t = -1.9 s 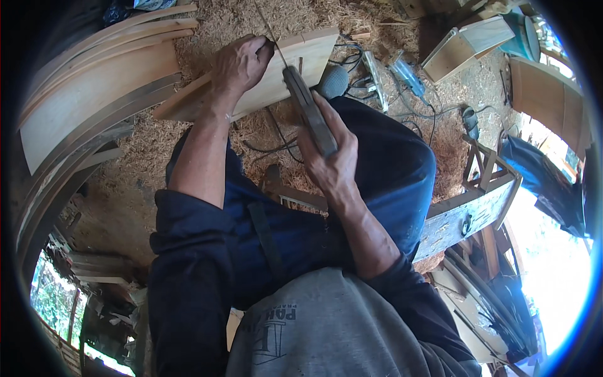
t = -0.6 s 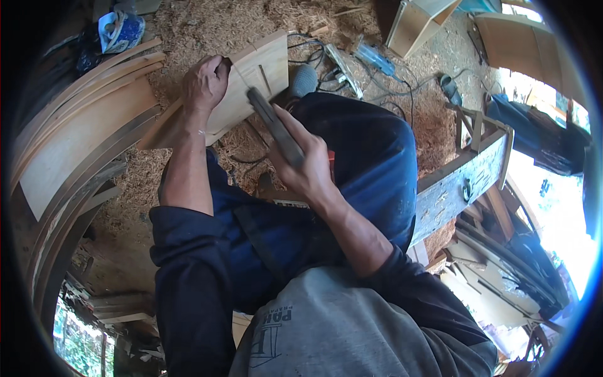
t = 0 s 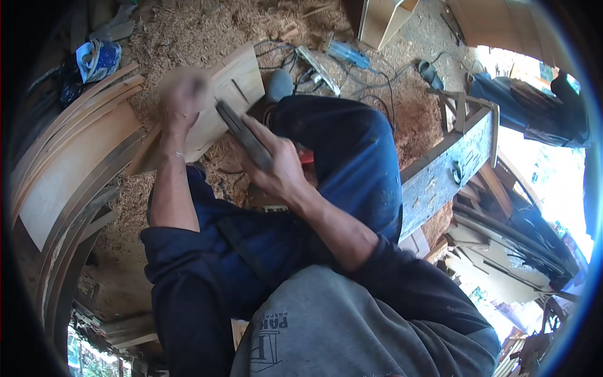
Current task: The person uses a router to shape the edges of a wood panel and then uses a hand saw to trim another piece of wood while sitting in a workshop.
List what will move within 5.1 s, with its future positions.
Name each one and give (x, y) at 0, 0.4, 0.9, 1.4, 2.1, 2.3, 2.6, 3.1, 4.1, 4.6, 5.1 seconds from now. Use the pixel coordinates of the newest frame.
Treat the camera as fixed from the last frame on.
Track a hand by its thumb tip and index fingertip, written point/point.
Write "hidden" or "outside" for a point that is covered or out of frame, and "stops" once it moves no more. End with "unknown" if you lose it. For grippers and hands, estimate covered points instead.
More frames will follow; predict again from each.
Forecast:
wooden cabinet door panel: (210, 113) (209, 110) (207, 109) (201, 116) (197, 121) (197, 123) (194, 125) (195, 125) (193, 123) (198, 117) (196, 116)
hand saw with grey handle: (219, 103) (225, 108) (245, 88) (177, 149) (171, 159) (173, 158) (171, 160) (172, 158) (160, 158) (161, 157) (149, 147)
left hand: (195, 82)/(193, 85) (194, 80)/(191, 84) (189, 85)/(189, 88) (151, 132)/(153, 134) (157, 127)/(158, 128) (158, 127)/(158, 127) (158, 127)/(158, 128) (159, 125)/(159, 126) (156, 123)/(156, 124) stops
right hand: (244, 153)/(245, 112) (250, 160)/(250, 121) (271, 168)/(279, 123) (215, 200)/(213, 162) (207, 204)/(202, 169) (207, 205)/(204, 170) (208, 205)/(204, 168) (206, 202)/(204, 168) (194, 201)/(190, 166) (191, 196)/(186, 161) (185, 190)/(181, 155)

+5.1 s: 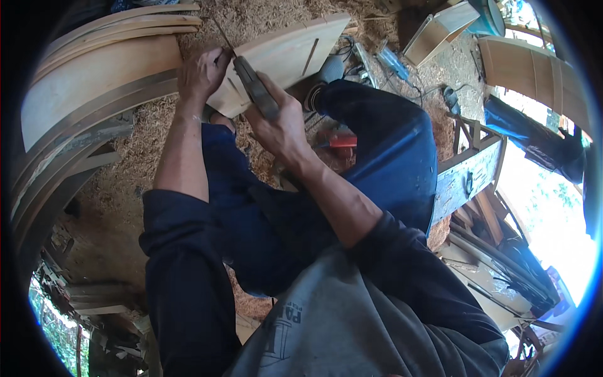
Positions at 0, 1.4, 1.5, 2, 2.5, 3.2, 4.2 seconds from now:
hand saw with grey handle: (236, 58) (243, 68) (240, 54) (264, 64) (238, 85) (228, 91) (217, 83)
left hand: (231, 48)/(225, 50) (213, 53)/(209, 55) (213, 52)/(210, 55) (220, 53)/(216, 57) (213, 63)/(210, 65) (214, 60)/(210, 63) (208, 57)/(202, 61)
right hand: (260, 115)/(265, 82) (243, 119)/(259, 83) (238, 107)/(252, 73) (269, 134)/(288, 94) (261, 143)/(268, 108) (254, 146)/(259, 107) (239, 130)/(245, 99)

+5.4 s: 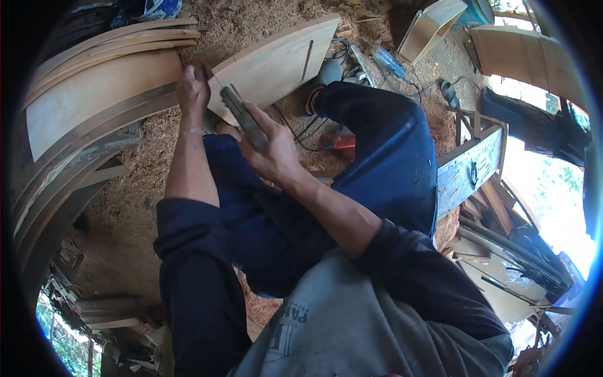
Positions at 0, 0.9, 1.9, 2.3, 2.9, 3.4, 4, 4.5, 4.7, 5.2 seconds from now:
wooden cabinet door panel: (269, 71) (273, 71) (279, 70) (279, 81) (295, 86) (314, 69) (299, 62) (291, 68) (301, 63) (318, 54)
hand saw with grey handle: (224, 90) (215, 76) (250, 72) (478, 186) (406, 258) (390, 259) (387, 263) hidden hidden hidden
left hand: (200, 65)/(197, 73) (202, 66)/(199, 75) (205, 69)/(201, 73) (240, 83)/(216, 77) (275, 95)/(250, 85) (296, 75)/(269, 72) (285, 63)/(260, 73) (291, 68)/(269, 80) (305, 77)/(284, 84) (337, 87)/(322, 77)
right hand: (242, 138)/(247, 105) (239, 128)/(244, 93) (294, 164)/(315, 102) (455, 210)/(469, 202) (395, 256)/(399, 256) (376, 256)/(377, 254) (379, 259)/(382, 257) (469, 135)/(465, 128) (409, 78)/(400, 79) (386, 58)/(375, 64)

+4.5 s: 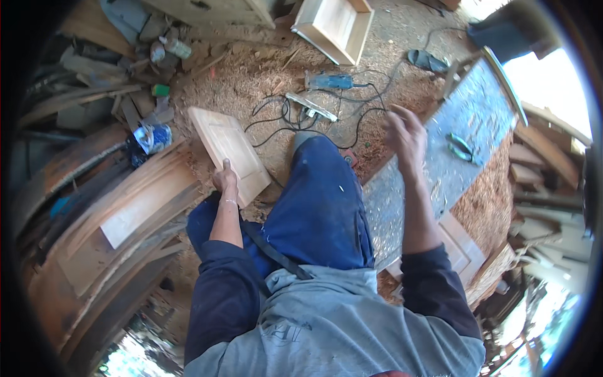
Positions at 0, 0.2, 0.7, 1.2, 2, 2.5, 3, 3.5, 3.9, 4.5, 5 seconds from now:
wooden cabinet door panel: (230, 156) (236, 152) (248, 145) (239, 148) (200, 152) (224, 192) (221, 207) (373, 344) (435, 291) (461, 248) (448, 222)
blue corded trim router: (329, 82) (329, 82) (344, 84) (334, 82) (348, 89) (437, 192) hidden hidden hidden hidden hidden
left hand: (225, 158)/(222, 170) (237, 159)/(231, 169) (250, 158)/(240, 156) (241, 159)/(233, 158) (207, 175)/(205, 172) (239, 231)/(219, 211) (183, 254)/(178, 206) outside/(436, 320) (451, 315)/(479, 259) (494, 268)/(504, 213) (514, 186)/(512, 138)
right hand: (391, 116)/(391, 110) (331, 94)/(331, 98) (337, 76)/(337, 85) (338, 71)/(329, 74) (305, 154)/(303, 79) (336, 199)/(379, 167) unknown

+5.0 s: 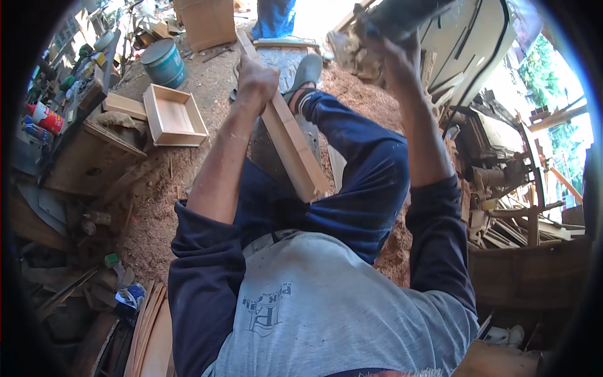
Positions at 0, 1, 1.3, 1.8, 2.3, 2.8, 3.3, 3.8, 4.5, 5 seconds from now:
wooden cabinet door panel: (283, 127) (302, 139) (293, 144) (318, 98) (330, 81) (330, 81) (322, 88) (309, 105) (308, 112) (305, 104)
blue corded trim router: (391, 24) (356, 33) (336, 34) (365, 58) (367, 66) (395, 46) (365, 0) (346, 1) (348, 2) (354, 6)
left hand: (279, 74)/(260, 66) (299, 80)/(301, 61) (286, 70)/(283, 58) (315, 25)/(308, 11) (360, 38)/(371, 33) (318, 35)/(304, 24) (334, 53)/(306, 58) (326, 54)/(310, 63) (329, 59)/(311, 66) (326, 55)/(311, 63)
right hand: (368, 37)/(391, 12) (335, 69)/(375, 30) (329, 69)/(368, 32) (341, 78)/(359, 53) (342, 96)/(355, 72) (369, 69)/(387, 49) (336, 29)/(356, 4) (324, 29)/(334, 9) (327, 32)/(340, 6) (328, 31)/(343, 8)

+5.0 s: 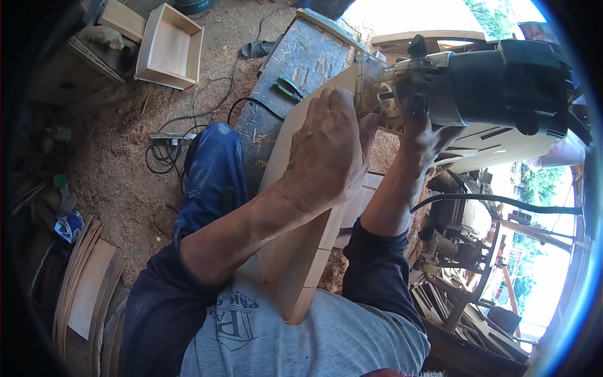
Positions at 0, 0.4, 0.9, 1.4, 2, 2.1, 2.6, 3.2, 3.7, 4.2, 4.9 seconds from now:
wooden cabinet door panel: (303, 211) (294, 214) (290, 215) (286, 216) (284, 214) stops
blue corded trim router: (466, 87) (464, 79) (454, 68) (443, 54) (456, 64) (455, 64) (448, 58) (435, 44) (437, 47) (448, 60) (437, 51)
left hand: (376, 119)/(348, 117) (371, 119)/(344, 113) (370, 124)/(339, 115) (363, 115)/(336, 111) (359, 113)/(333, 104) (360, 114)/(334, 105) (362, 114)/(333, 107) (357, 112)/(328, 105) (357, 114)/(328, 108) (359, 118)/(335, 109) (354, 115)/(326, 112)
right hand: (407, 94)/(445, 66) (404, 87)/(434, 63) (403, 80)/(422, 52) (384, 70)/(406, 34) (389, 75)/(442, 51) (392, 76)/(442, 52) (388, 71)/(430, 43) (379, 52)/(391, 36) (382, 76)/(412, 36) (397, 76)/(434, 46) (381, 78)/(433, 45)

